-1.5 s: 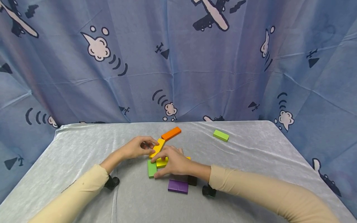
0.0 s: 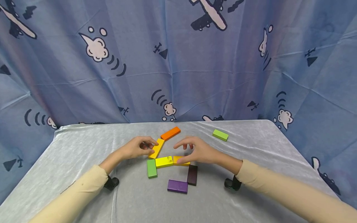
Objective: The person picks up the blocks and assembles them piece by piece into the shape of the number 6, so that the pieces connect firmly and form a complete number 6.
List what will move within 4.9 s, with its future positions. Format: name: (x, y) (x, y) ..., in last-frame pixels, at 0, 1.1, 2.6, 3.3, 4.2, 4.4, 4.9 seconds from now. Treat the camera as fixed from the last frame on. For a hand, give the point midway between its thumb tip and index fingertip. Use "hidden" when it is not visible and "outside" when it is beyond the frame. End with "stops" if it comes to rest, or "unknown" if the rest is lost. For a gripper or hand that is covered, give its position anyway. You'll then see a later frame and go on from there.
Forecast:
right hand: (181, 154) (194, 159) (188, 186) (189, 188) stops

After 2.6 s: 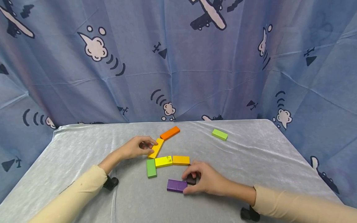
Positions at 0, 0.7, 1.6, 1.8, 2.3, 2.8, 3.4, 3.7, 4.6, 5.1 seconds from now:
right hand: (188, 185) (188, 188) (188, 188) (188, 189) (186, 188) (187, 189) (189, 189) (188, 190) (189, 187) (203, 164)

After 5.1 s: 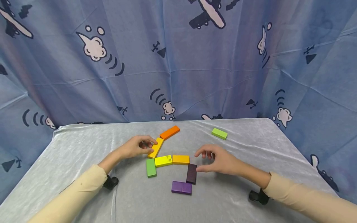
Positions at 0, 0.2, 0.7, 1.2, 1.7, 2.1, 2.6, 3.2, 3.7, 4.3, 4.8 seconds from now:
light lime-green block: (220, 133) (220, 133) (220, 133) (220, 133) (220, 133) (220, 133) (213, 139) (193, 156) (182, 164) (170, 175) (165, 180)
right hand: (202, 163) (210, 154) (224, 139) (227, 133) (226, 134) (226, 134) (220, 140) (200, 158) (190, 165) (178, 175) (172, 180)

